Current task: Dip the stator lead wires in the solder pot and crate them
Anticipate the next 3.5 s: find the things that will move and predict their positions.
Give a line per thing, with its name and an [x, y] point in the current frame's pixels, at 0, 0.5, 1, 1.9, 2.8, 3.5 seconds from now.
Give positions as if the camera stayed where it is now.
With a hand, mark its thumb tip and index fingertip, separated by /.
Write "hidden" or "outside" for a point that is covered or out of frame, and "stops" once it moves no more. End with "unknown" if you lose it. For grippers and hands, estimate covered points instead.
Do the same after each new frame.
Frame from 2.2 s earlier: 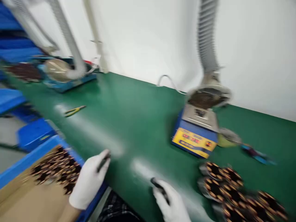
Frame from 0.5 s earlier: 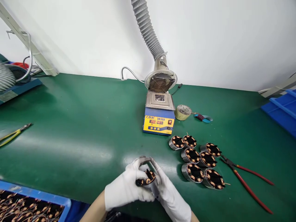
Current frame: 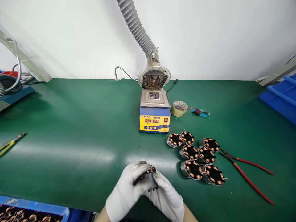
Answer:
copper-wound stator: [148, 179] [150, 174] [150, 176] [154, 177] [148, 177] [145, 177]
left hand: [149, 179]/[152, 170] [152, 181]/[152, 163] [149, 164]/[150, 161] [150, 195]/[154, 165] [135, 156]/[133, 147] [144, 164]/[141, 159]
right hand: [153, 175]/[146, 169] [156, 168]/[146, 168] [154, 173]/[147, 165] [161, 166]/[148, 168] [141, 184]/[147, 165] [138, 179]/[144, 170]

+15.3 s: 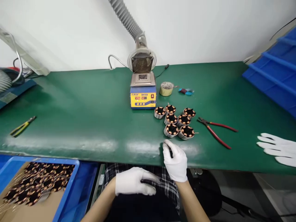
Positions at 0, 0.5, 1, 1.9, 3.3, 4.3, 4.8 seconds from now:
copper-wound stator: [171, 130] [171, 130] [153, 129] [141, 120] [138, 119] [134, 119] [134, 120]
left hand: [156, 196]/[162, 187] [151, 180]/[151, 175] [155, 159]/[156, 160] [147, 128]/[145, 126] [139, 128]/[140, 113] [134, 114]/[136, 114] [135, 115]/[135, 114]
right hand: [166, 146]/[164, 142] [163, 144]/[167, 135] [151, 132]/[151, 132] [149, 114]/[152, 116] [140, 114]/[134, 114] [136, 115]/[133, 115] [136, 116]/[134, 115]

